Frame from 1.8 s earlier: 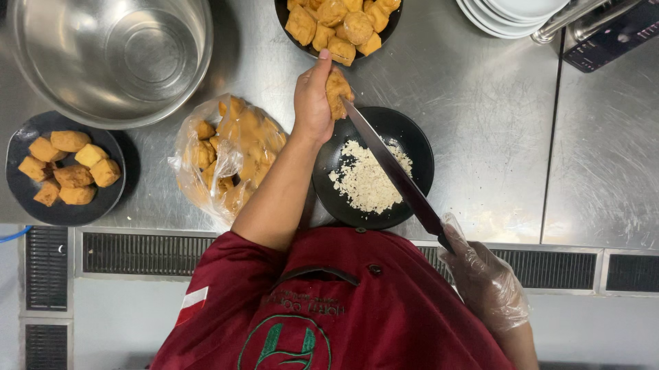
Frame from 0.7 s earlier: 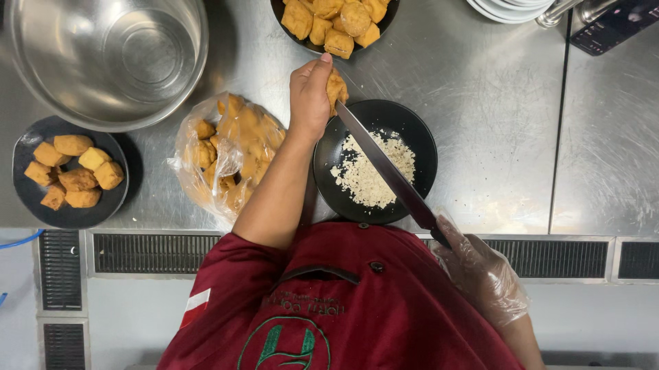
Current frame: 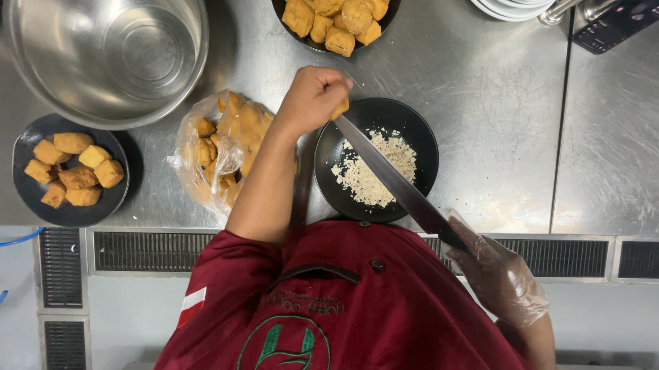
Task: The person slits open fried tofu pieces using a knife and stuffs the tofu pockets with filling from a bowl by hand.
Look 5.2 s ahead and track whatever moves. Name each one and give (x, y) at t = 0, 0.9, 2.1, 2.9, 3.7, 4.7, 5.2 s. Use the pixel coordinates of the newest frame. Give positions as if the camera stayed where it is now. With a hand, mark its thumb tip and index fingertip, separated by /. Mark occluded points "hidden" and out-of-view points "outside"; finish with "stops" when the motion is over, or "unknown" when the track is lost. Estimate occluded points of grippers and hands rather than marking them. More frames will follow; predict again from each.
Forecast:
chef's knife with black handle: (398, 187) (400, 178) (405, 181) (406, 183) (472, 127) (484, 138) (484, 138)
golden fried tofu piece: (339, 106) (329, 89) (345, 92) (344, 95) (363, 130) (403, 161) (400, 163)
left hand: (348, 84)/(337, 106) (316, 54)/(332, 70) (335, 62)/(347, 77) (333, 64)/(344, 80) (357, 152)/(365, 111) (408, 166)/(414, 142) (401, 160)/(412, 146)
right hand: (452, 253)/(454, 215) (449, 252)/(455, 217) (445, 253)/(449, 215) (445, 249)/(450, 212) (466, 179)/(480, 167) (407, 182)/(414, 155) (401, 181)/(412, 162)

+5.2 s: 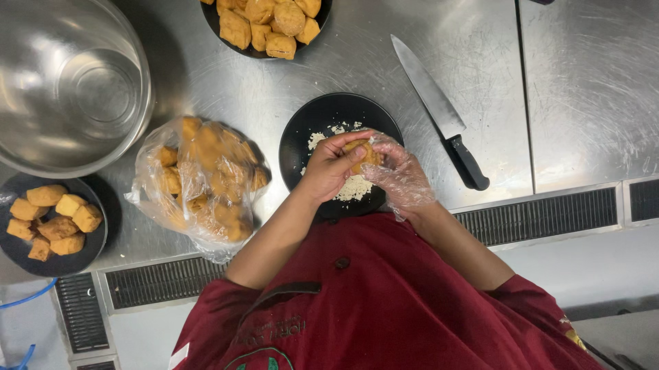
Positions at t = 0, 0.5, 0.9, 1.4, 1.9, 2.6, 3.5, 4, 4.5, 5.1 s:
golden fried tofu piece: (361, 155) (358, 148) (360, 149) (350, 149) (351, 150) (347, 150) (338, 162) (337, 160) (342, 163) (336, 150)
left hand: (362, 152)/(371, 134) (358, 145)/(364, 129) (360, 146)/(366, 132) (356, 151)/(355, 133) (354, 147)/(358, 137) (354, 158)/(358, 135) (335, 131)/(347, 143) (331, 126)/(343, 145) (343, 132)/(356, 152) (319, 124)/(335, 133)
right hand: (366, 174)/(372, 152) (362, 166)/(360, 141) (360, 164)/(365, 154) (352, 166)/(349, 146) (356, 166)/(355, 151) (359, 170)/(357, 145) (345, 175)/(344, 158) (350, 168)/(349, 160) (352, 173)/(353, 162) (351, 171)/(340, 159)

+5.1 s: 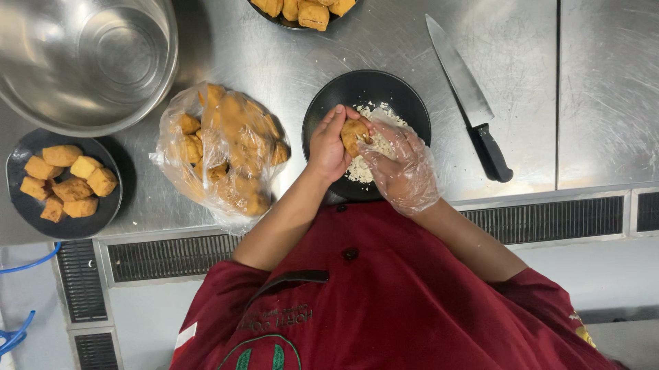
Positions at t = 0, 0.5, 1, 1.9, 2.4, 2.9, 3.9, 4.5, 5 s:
golden fried tofu piece: (354, 136) (359, 135) (368, 136) (368, 139) (364, 140) (366, 138) (374, 132) (386, 129) (385, 129)
left hand: (338, 106)/(354, 117) (341, 117)/(352, 123) (356, 121)/(362, 124) (350, 111)/(369, 122) (348, 111)/(366, 127) (354, 115)/(368, 124) (370, 131)/(372, 117) (374, 137)/(376, 130) (370, 133)/(373, 131)
right hand: (369, 158)/(359, 145) (363, 166)/(367, 137) (367, 161)/(366, 129) (373, 146)/(371, 135) (365, 157)/(367, 137) (362, 166)/(366, 134) (370, 146)/(372, 126) (375, 140)/(382, 123) (375, 144)/(375, 122)

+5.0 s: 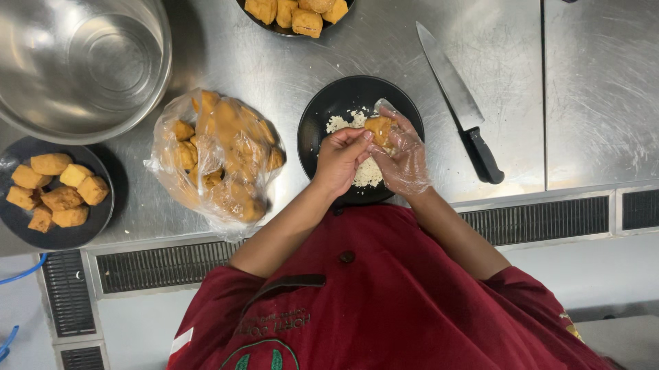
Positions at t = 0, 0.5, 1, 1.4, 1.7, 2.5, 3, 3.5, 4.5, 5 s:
golden fried tofu piece: (380, 131) (384, 129) (382, 130) (382, 127) (380, 129) (365, 142) (368, 141) (366, 139) (353, 150) (351, 143)
left hand: (365, 135)/(369, 133) (376, 145)/(368, 131) (370, 142)/(368, 137) (370, 138)/(367, 133) (369, 137)/(365, 133) (356, 117)/(369, 127) (360, 118)/(368, 134) (360, 118)/(371, 130) (344, 144)/(352, 134) (338, 123)/(347, 134)
right hand: (370, 146)/(370, 124) (372, 147)/(377, 122) (372, 145)/(378, 118) (371, 144)/(383, 112) (369, 146)/(378, 117) (362, 169)/(366, 142) (364, 161)/(363, 133) (364, 163)/(370, 151) (359, 172)/(354, 151) (358, 164)/(351, 137)

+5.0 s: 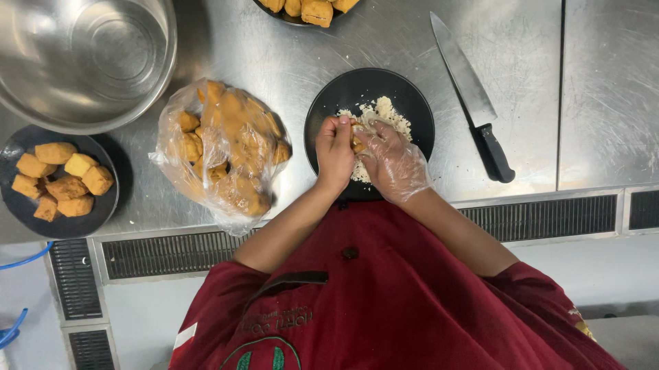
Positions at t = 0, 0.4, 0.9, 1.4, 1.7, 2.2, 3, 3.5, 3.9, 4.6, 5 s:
golden fried tofu piece: (357, 138) (358, 135) (369, 133) (359, 134) (361, 137) (367, 143) (370, 146) (370, 147) (371, 148) (369, 155) (364, 158)
left hand: (345, 117)/(353, 129) (344, 116)/(354, 120) (375, 138)/(367, 123) (344, 108)/(350, 118) (346, 109)/(352, 120) (358, 113)/(359, 132) (363, 118)/(359, 137) (364, 119)/(363, 135) (365, 116)/(365, 134) (371, 124)/(366, 141) (372, 130)/(377, 136)
right hand: (364, 160)/(358, 132) (365, 151)/(366, 129) (374, 153)/(384, 134) (362, 158)/(361, 128) (359, 162)/(362, 134) (363, 163)/(363, 141) (365, 167)/(364, 140) (367, 165)/(367, 150) (362, 167)/(357, 141) (362, 177)/(361, 158) (366, 182)/(364, 157)

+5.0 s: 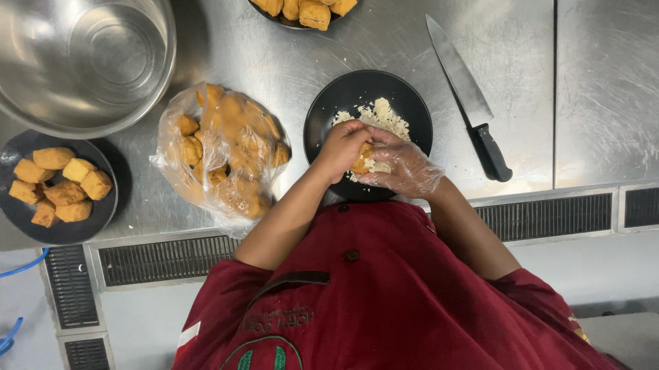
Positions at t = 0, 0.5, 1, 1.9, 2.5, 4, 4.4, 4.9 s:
golden fried tofu piece: (361, 158) (364, 138) (356, 138) (354, 139) (360, 137) (367, 142) (366, 140) (361, 140)
left hand: (369, 131)/(374, 137) (379, 128)/(373, 126) (370, 133)/(372, 125) (370, 131)/(371, 126) (374, 151)/(371, 128) (357, 116)/(379, 130) (356, 115)/(378, 125) (353, 121)/(368, 125)
right hand: (364, 182)/(361, 158) (370, 161)/(370, 142) (369, 159)/(369, 146) (372, 164)/(366, 149) (372, 162)/(369, 150) (358, 162)/(373, 160) (362, 159)/(368, 149) (362, 159)/(368, 135)

